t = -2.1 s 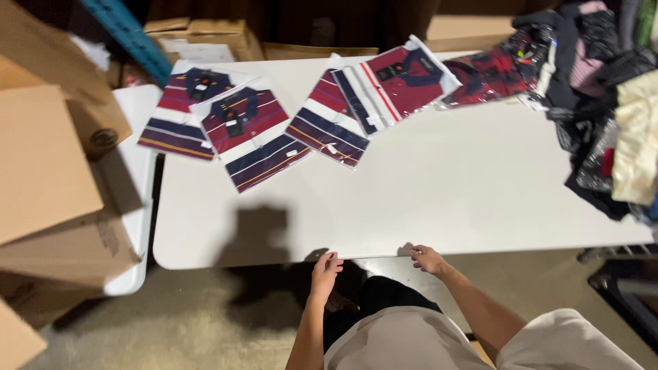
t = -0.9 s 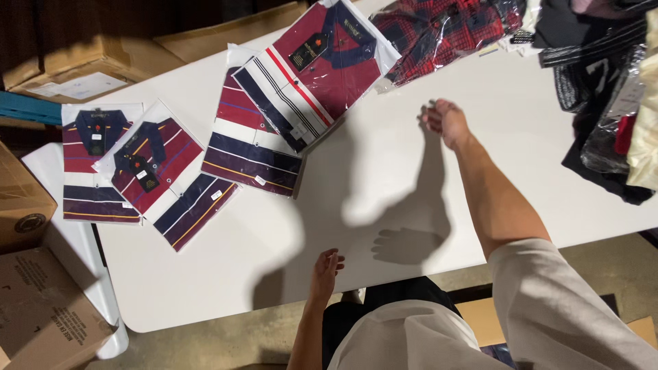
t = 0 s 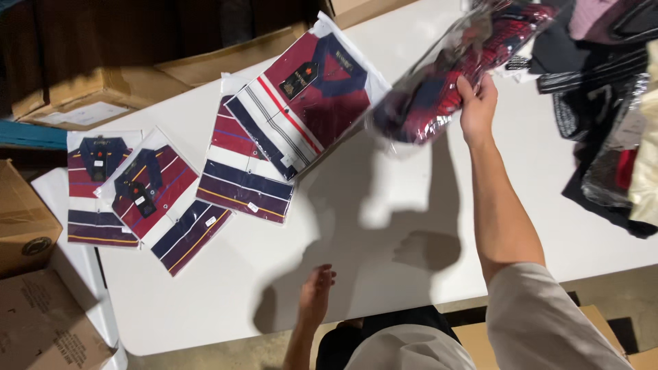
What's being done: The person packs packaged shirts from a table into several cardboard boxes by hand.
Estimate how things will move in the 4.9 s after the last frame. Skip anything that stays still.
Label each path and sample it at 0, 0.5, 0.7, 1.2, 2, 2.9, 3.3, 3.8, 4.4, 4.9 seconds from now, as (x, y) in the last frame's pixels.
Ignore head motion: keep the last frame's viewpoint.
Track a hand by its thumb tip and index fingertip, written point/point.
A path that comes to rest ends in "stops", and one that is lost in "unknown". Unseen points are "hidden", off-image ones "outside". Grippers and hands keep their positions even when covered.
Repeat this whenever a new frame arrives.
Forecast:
bagged red plaid shirt: (458, 72) (383, 300) (341, 339) (444, 368) outside outside outside outside outside outside
left hand: (327, 274)/(332, 269) (372, 236)/(378, 211) (357, 273)/(344, 245) (392, 317)/(381, 300) outside outside outside outside outside outside
right hand: (459, 79)/(465, 84) (385, 233)/(396, 221) (347, 280)/(362, 273) (510, 351)/(489, 318) outside outside outside outside outside outside

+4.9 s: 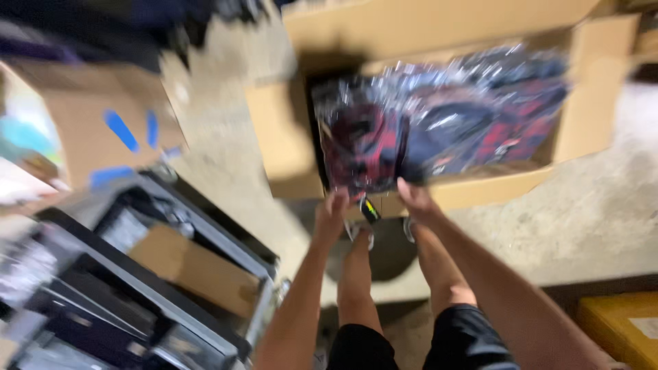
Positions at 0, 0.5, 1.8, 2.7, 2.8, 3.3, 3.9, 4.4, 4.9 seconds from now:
left hand: (345, 193)/(344, 194) (396, 258)/(403, 256) outside outside outside outside outside outside unknown
right hand: (403, 190)/(396, 186) (456, 297)/(449, 294) outside outside outside outside outside outside unknown

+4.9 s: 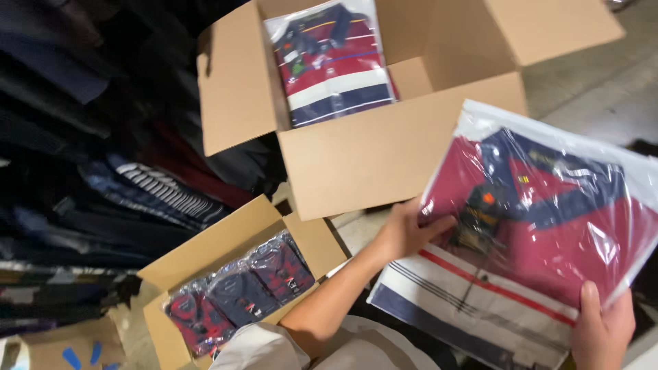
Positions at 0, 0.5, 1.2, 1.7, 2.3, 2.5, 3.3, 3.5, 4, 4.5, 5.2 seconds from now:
bagged maroon polo with white band and red stripe: (511, 242) (369, 38) (341, 67) (332, 61) stops
bagged maroon, white and navy striped polo: outside outside outside outside outside outside outside outside outside outside (399, 29)
left hand: (453, 222)/(444, 212) (313, 50)/(287, 37) (339, 102)/(308, 79) (413, 67)/(410, 51) (576, 303)/(573, 301) outside outside outside outside outside (340, 44)/(318, 25)
right hand: (589, 288)/(599, 274) (426, 27)/(421, 18) (368, 71)/(379, 65) (457, 74)/(446, 73) outside outside outside outside outside outside (447, 53)/(452, 28)

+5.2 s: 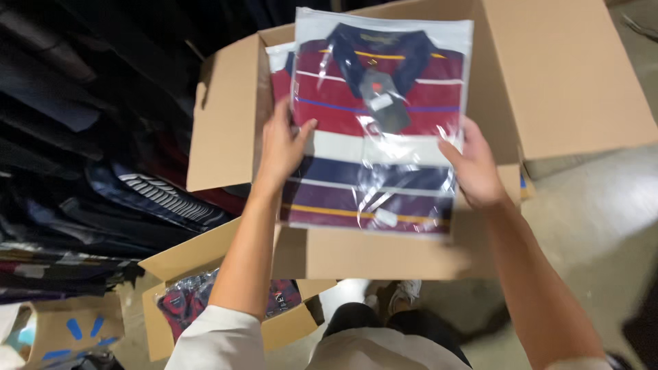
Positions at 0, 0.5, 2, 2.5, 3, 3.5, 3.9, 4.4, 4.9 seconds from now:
bagged maroon, white and navy striped polo: (375, 125) (325, 116) hidden hidden hidden (338, 105) hidden hidden hidden
bagged maroon, white and navy striped polo: hidden hidden outside outside outside (543, 210) (325, 93) (334, 89) hidden
left hand: (317, 125)/(297, 103) (325, 162)/(311, 137) outside outside outside (453, 182)/(444, 155) (316, 132)/(282, 98) (365, 141)/(359, 117) outside
right hand: (435, 145)/(445, 118) (368, 148)/(380, 115) outside outside outside (585, 304)/(597, 281) (378, 118)/(383, 101) (406, 144)/(416, 122) outside

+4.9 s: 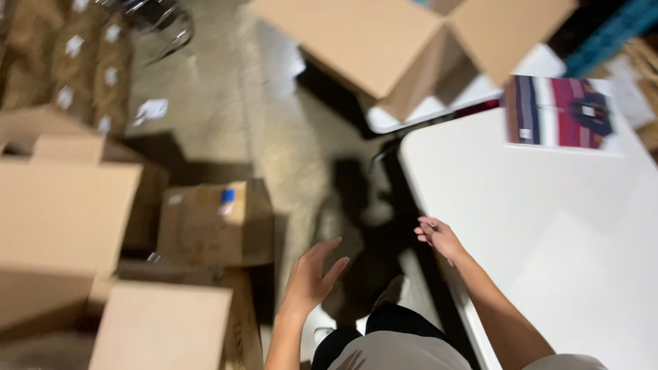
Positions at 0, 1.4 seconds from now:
bagged maroon, white and navy striped polo: (560, 113) (575, 98)
left hand: (344, 259)/(338, 240) (467, 164)/(464, 168)
right hand: (421, 225)/(417, 221) (549, 144)/(541, 166)

